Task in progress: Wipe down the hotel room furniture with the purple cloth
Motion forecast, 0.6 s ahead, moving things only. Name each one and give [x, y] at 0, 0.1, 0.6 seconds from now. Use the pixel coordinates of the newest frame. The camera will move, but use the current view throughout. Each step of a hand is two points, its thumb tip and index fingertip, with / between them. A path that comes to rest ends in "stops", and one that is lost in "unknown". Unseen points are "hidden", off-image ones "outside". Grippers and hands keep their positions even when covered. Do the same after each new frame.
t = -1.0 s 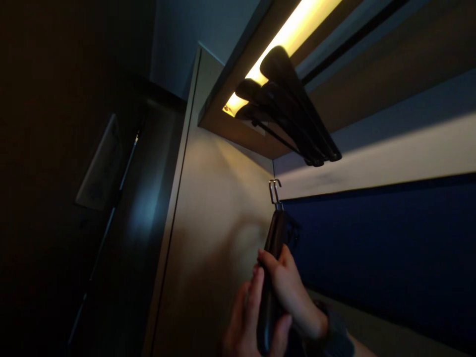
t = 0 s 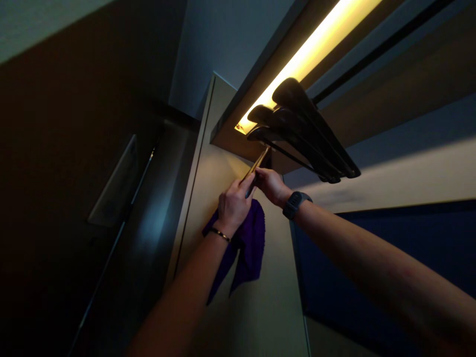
purple cloth: [244, 243] [249, 232] [235, 211]
dark hanger with clips: [259, 164] [261, 161] [269, 157]
left hand: [253, 188]/[253, 174] [256, 182]/[255, 169] [251, 155]/[249, 148]
right hand: [255, 169]/[255, 173] [257, 164]/[256, 170] [262, 170]/[262, 164]

